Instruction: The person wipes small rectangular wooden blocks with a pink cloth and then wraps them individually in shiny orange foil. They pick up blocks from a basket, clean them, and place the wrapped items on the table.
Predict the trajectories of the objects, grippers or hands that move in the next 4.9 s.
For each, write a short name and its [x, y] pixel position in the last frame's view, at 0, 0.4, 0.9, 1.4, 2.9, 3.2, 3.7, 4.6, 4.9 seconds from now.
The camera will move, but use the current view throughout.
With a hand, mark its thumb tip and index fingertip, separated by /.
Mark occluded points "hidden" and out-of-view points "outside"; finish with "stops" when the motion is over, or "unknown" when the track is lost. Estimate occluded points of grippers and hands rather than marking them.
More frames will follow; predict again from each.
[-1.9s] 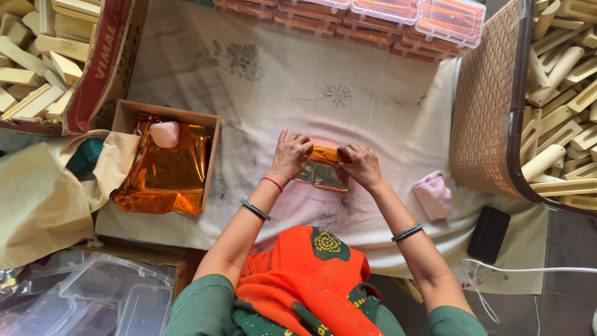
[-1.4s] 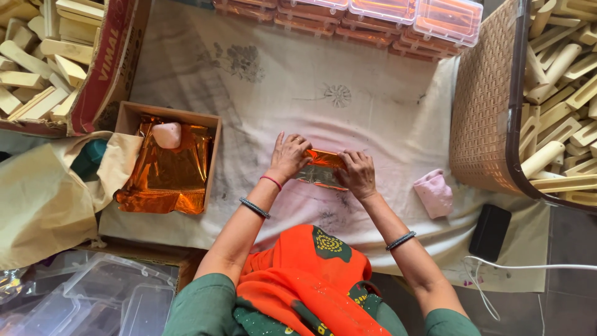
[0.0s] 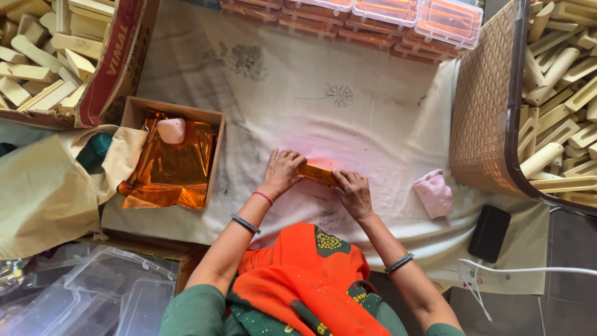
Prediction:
block wrapped in orange foil: [317, 174] [323, 167] [425, 98] [446, 108] [398, 107] stops
pink cloth: [433, 193] [433, 193] [433, 193] hidden [364, 161] [373, 158] [376, 169] stops
left hand: [302, 178]/[303, 163] [303, 204]/[303, 185] [304, 210]/[304, 195] [312, 208]/[310, 197] [169, 160]/[174, 160] [230, 169]/[234, 166] [290, 157]/[295, 168] [289, 156]/[289, 171] [284, 161]/[282, 179]
right hand: [334, 187]/[334, 169] [342, 182]/[344, 165] [414, 118]/[432, 116] [435, 129]/[451, 128] [351, 164]/[354, 154] [363, 167]/[371, 153] [480, 162]/[482, 153] outside outside/[556, 3]

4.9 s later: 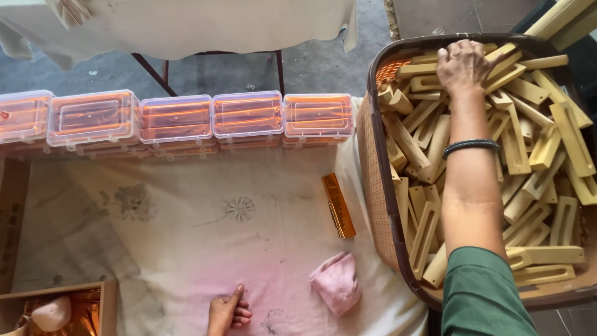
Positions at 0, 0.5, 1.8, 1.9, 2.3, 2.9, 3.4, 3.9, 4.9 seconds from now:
pink cloth: [336, 283] [336, 283] [336, 283] [336, 283] [336, 283] [336, 283] [336, 283] [336, 283] outside
slotted wooden block: hidden hidden hidden hidden hidden [413, 160] [271, 282] [226, 313] [219, 322]
slotted wooden block: hidden hidden hidden hidden hidden hidden [274, 296] [257, 280] [257, 280]
left hand: [239, 287]/[244, 305] [238, 290]/[244, 309] [240, 273]/[246, 287] [239, 274]/[246, 288] [238, 275]/[244, 289] [241, 274]/[248, 289] [242, 276]/[258, 274] [217, 297]/[237, 300] [211, 303]/[231, 305]
right hand: [442, 48]/[449, 58] [437, 59]/[452, 59] [479, 206]/[480, 199] [452, 202]/[459, 190] [419, 232]/[419, 208] [425, 187]/[424, 167] [272, 294]/[282, 280] [303, 250]/[319, 229] outside

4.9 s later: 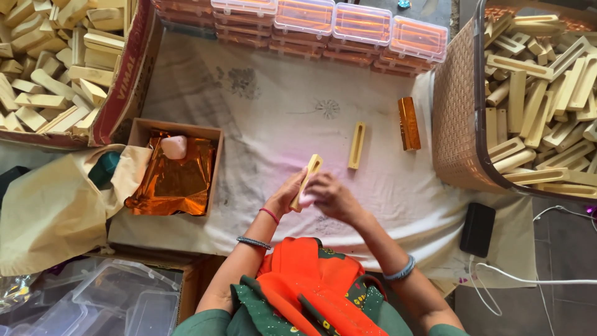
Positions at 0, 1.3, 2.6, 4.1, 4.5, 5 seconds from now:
pink cloth: [309, 195] [325, 184] [317, 160] [317, 143] [333, 131] [303, 189]
slotted wooden block: [307, 182] [303, 169] [307, 177] [308, 178] [316, 173] [310, 157]
left hand: [306, 164]/[319, 172] [296, 154]/[311, 159] [303, 158]/[316, 165] [308, 158]/[316, 169] [318, 158]/[325, 171] [294, 154]/[310, 166]
right hand: [315, 202]/[305, 194] [322, 196]/[321, 182] [312, 170]/[317, 154] [314, 142]/[319, 129] [332, 128]/[333, 131] [304, 197]/[303, 184]

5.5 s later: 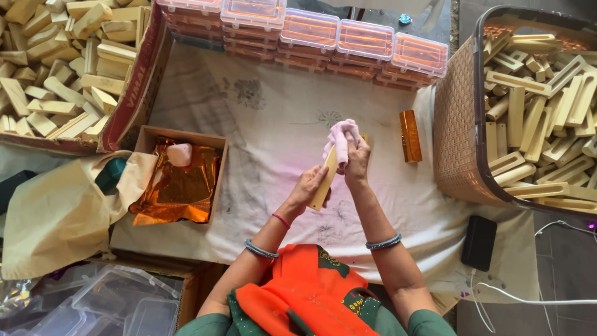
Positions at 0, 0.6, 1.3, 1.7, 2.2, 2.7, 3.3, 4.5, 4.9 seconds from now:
pink cloth: [342, 140] [305, 198] [332, 156] [346, 154] [319, 176] [322, 168] [322, 166] [316, 156] [298, 185]
slotted wooden block: [326, 179] [307, 167] [319, 192] [306, 179] [307, 182] [307, 179] [307, 179] [302, 175] [293, 164]
left hand: [326, 165]/[334, 175] [298, 156]/[310, 164] [319, 172]/[328, 174] [306, 166]/[314, 174] [306, 166]/[315, 179] [305, 167]/[316, 175] [306, 167]/[317, 175] [304, 169]/[311, 186] [290, 160]/[301, 168]
right hand: [348, 133]/[341, 131] [307, 207]/[312, 198] [333, 160]/[339, 152] [353, 156]/[349, 150] [317, 186]/[313, 184] [322, 178]/[317, 174] [324, 169]/[322, 162] [310, 161]/[305, 152] [302, 185]/[297, 167]

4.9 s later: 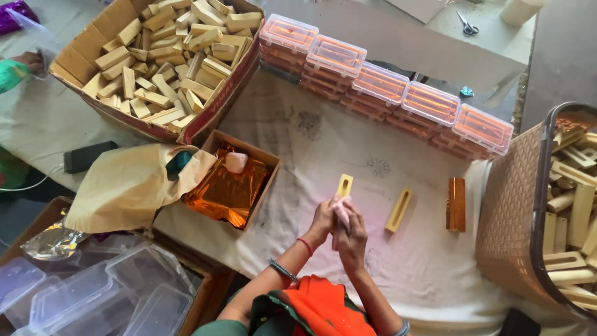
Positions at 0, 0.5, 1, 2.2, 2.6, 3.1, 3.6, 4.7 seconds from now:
pink cloth: [341, 215] [421, 216] [400, 219] [362, 213] [371, 204] [352, 210] [376, 190] [349, 223]
slotted wooden block: [343, 193] [339, 184] [330, 183] stops
slotted wooden block: [399, 210] [399, 210] [402, 204] [356, 214] [357, 215] [366, 202] [355, 207] [347, 203]
left hand: [337, 190]/[345, 200] [336, 192]/[334, 186] [348, 204]/[348, 200] [347, 207]/[353, 216] [348, 205]/[354, 214] [336, 188]/[359, 199] [350, 194]/[356, 209] [348, 193]/[356, 206]
right hand: [345, 215]/[345, 197] [420, 217]/[427, 210] [393, 220]/[410, 214] [362, 225]/[356, 217] [370, 217]/[365, 208] [350, 223]/[352, 214] [383, 193]/[382, 183] [349, 231]/[343, 223]

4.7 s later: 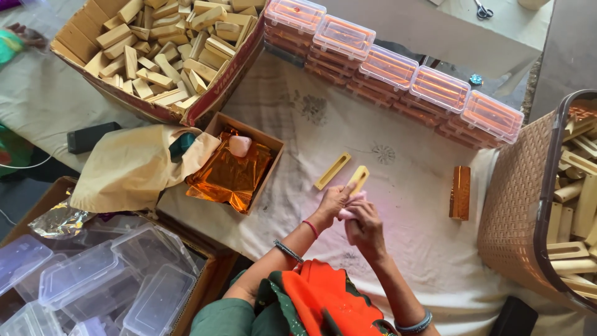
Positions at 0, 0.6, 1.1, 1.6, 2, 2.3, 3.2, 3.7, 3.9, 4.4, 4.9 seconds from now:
pink cloth: [352, 211] [373, 178] [371, 195] [358, 223] [376, 174] [354, 195] [348, 215] [380, 182] [352, 209] [369, 190] [379, 179]
slotted wooden block: [354, 186] [359, 210] [364, 183] [351, 181] [359, 202] [359, 179] [347, 177] [357, 194] [353, 188] [352, 199] [352, 197]
left hand: [351, 182]/[358, 195] [359, 196]/[366, 208] [357, 188]/[364, 192] [343, 177]/[354, 183] [348, 186]/[360, 210] [340, 179]/[360, 195] [340, 175]/[348, 173] [355, 188]/[360, 198] [346, 182]/[348, 197] [350, 187]/[353, 201] [351, 187]/[358, 199]
right hand: [352, 219]/[346, 211] [375, 179]/[374, 172] [372, 197]/[373, 193] [355, 226]/[358, 211] [374, 180]/[374, 172] [347, 204]/[347, 191] [343, 220]/[344, 206] [376, 188]/[376, 181] [355, 216]/[348, 208] [369, 197]/[365, 197] [374, 190]/[370, 190]

